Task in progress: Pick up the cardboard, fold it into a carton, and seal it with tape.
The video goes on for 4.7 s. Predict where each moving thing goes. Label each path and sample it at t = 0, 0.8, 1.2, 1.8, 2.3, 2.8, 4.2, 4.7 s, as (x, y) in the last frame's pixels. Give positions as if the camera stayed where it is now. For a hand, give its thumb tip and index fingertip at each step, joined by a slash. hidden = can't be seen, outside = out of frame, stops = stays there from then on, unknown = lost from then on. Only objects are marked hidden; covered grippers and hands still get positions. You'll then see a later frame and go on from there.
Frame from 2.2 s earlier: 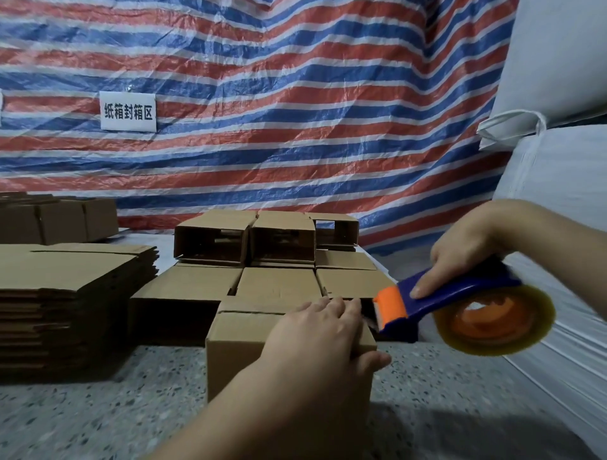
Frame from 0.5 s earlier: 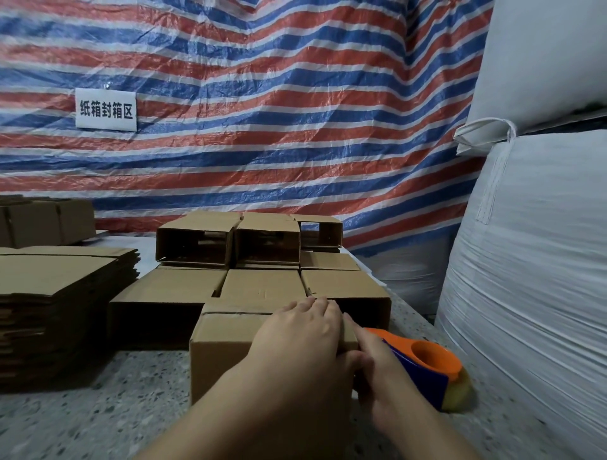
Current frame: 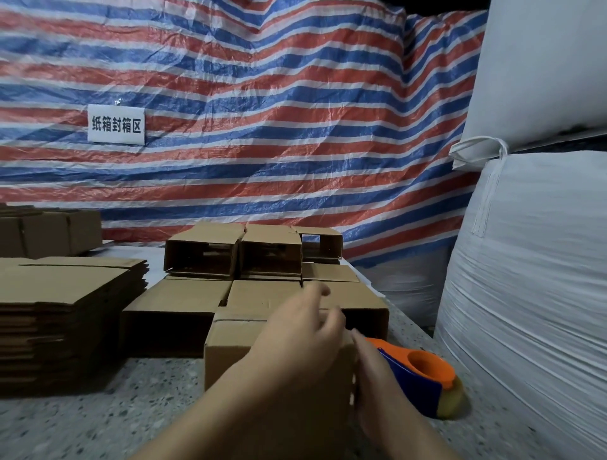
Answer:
brown cardboard carton: (278, 381) (276, 383) (280, 398) (331, 255) (351, 238) (331, 256) stops
brown cardboard carton: (59, 278) (59, 278) (59, 278) (59, 278) (59, 278) (59, 278) (59, 278) (27, 281)
left hand: (340, 296)/(336, 279) (216, 316)/(220, 304) (227, 342)/(225, 374) (289, 219)/(279, 207) (323, 229)/(326, 218) (307, 246)/(309, 239) (123, 232)/(96, 253) (99, 307)/(83, 297)
right hand: (342, 336)/(328, 334) (339, 328)/(314, 342) (334, 333)/(342, 360) (381, 243)/(368, 247) (377, 223)/(372, 228) (352, 242)/(346, 247) (248, 214)/(245, 229) (220, 244)/(219, 262)

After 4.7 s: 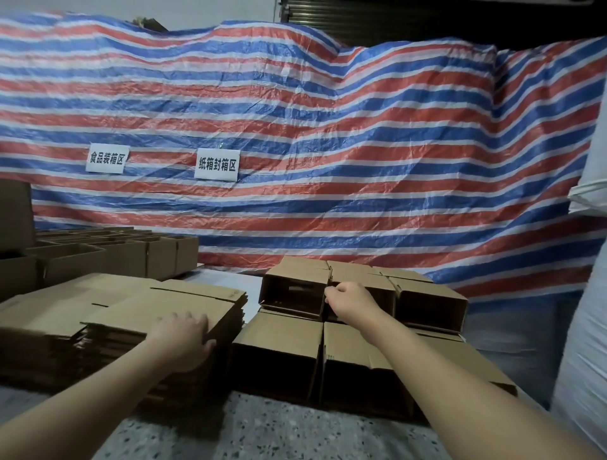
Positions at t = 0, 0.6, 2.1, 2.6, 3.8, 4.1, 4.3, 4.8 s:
brown cardboard carton: (166, 305) (244, 258) (373, 410) (379, 413) (374, 431) (378, 435) stops
left hand: (216, 337)/(202, 324) (249, 201)/(225, 227) (353, 328)/(323, 333) (347, 327)/(349, 315) (344, 356)/(370, 380) (350, 360)/(358, 367) (355, 370)/(358, 354) (356, 373)/(345, 347)
right hand: (329, 288)/(326, 306) (354, 215)/(348, 230) (500, 349)/(463, 363) (504, 355)/(480, 381) (485, 388)/(466, 426) (472, 393)/(454, 424) (477, 396)/(461, 428) (495, 388)/(469, 424)

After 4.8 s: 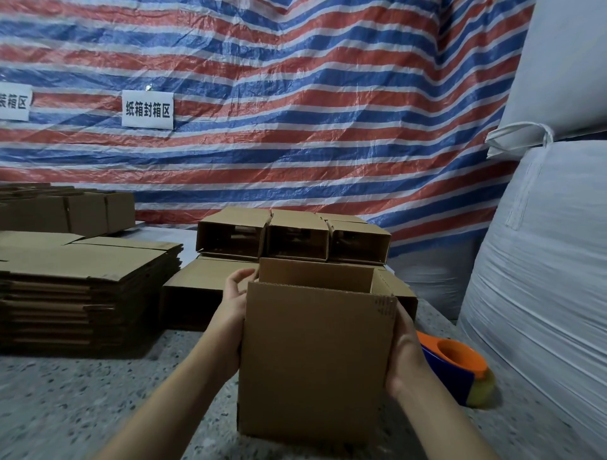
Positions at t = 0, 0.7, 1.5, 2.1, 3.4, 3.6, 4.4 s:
blue and orange tape dispenser: (452, 368) (452, 368) (452, 368) (452, 368) (452, 368) (452, 368) (432, 315)
brown cardboard carton: (315, 353) (315, 355) (314, 359) (313, 359) (312, 365) stops
left hand: (271, 293)/(260, 271) (271, 289)/(280, 299) (270, 291)/(281, 291) (269, 292)/(256, 251) (353, 329)/(345, 292) stops
right hand: (386, 293)/(358, 319) (368, 302)/(364, 327) (368, 295)/(347, 308) (363, 303)/(368, 271) (361, 297)/(351, 305) (395, 295)/(392, 310) (414, 306)/(435, 328)

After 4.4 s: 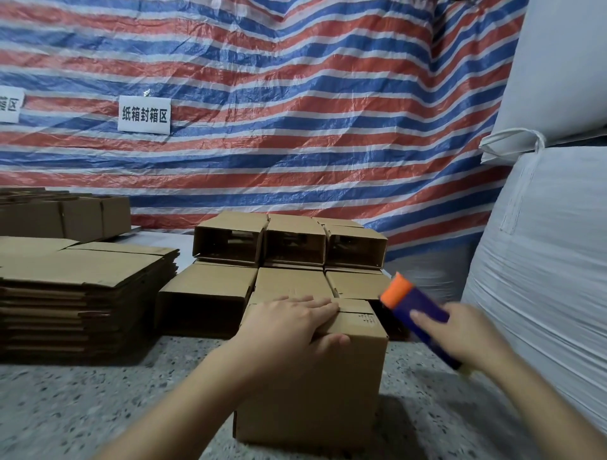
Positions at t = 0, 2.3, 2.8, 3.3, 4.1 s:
blue and orange tape dispenser: (427, 321) (305, 255) (273, 264) (226, 272) (230, 284)
brown cardboard carton: (311, 370) (318, 359) (318, 359) (318, 359) (318, 364)
right hand: (411, 311)/(431, 333) (338, 240)/(342, 253) (304, 252)/(330, 262) (298, 255)/(327, 264) (298, 256)/(321, 263)

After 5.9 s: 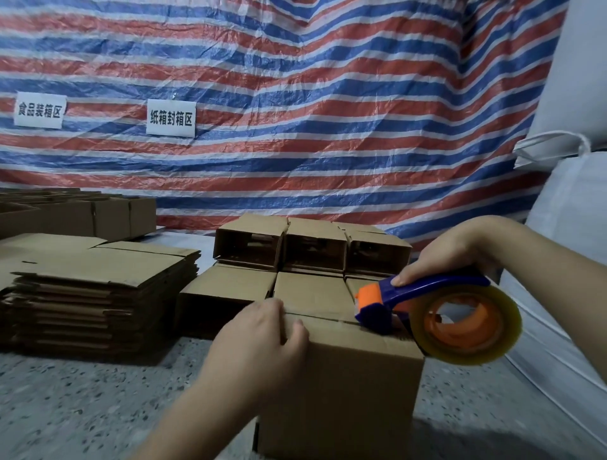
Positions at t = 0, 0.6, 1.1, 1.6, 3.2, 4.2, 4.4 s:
blue and orange tape dispenser: (439, 311) (499, 316) (495, 344) (512, 350) (467, 383) stops
brown cardboard carton: (337, 381) (340, 381) (335, 380) (333, 382) (329, 380) (335, 374) (326, 371)
left hand: (307, 313)/(289, 297) (376, 360)/(341, 309) (439, 376)/(393, 310) (429, 366)/(400, 313) (426, 359)/(398, 308) (276, 305)/(270, 291) (273, 303)/(279, 314)
right hand: (393, 287)/(421, 303) (452, 287)/(464, 305) (451, 311)/(471, 334) (461, 327)/(501, 339) (393, 340)/(371, 339) (404, 319)/(376, 312) (383, 302)/(379, 337)

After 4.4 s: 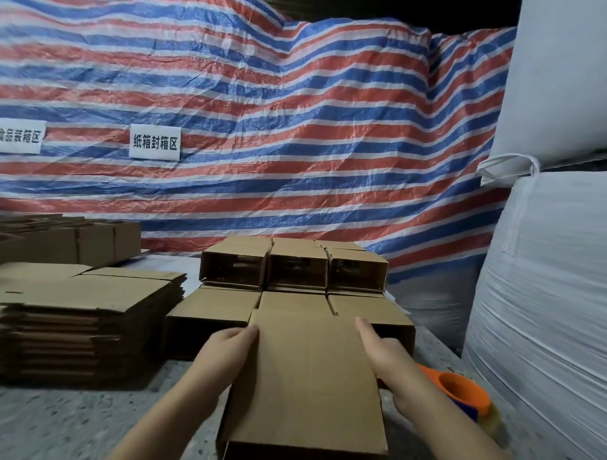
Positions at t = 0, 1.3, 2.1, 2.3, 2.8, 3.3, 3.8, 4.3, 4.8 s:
brown cardboard carton: (305, 384) (213, 261) (183, 276) stops
brown cardboard carton: (97, 287) (97, 287) (97, 287) (97, 287) (93, 292) (87, 280) (164, 176) (272, 229) (312, 304)
left hand: (255, 322)/(261, 332) (184, 243)/(193, 252) (156, 239)/(161, 255) (132, 227)/(123, 270) (149, 324)/(134, 304) (134, 281)/(115, 291) (149, 183)/(140, 186) (219, 148)/(221, 180) (245, 204)/(249, 233)
right hand: (357, 316)/(356, 350) (269, 251)/(259, 260) (270, 258)/(260, 269) (273, 241)/(266, 254) (239, 243)/(235, 265) (229, 248)/(227, 270) (250, 197)/(242, 219) (373, 140)/(347, 154) (396, 224)/(381, 249)

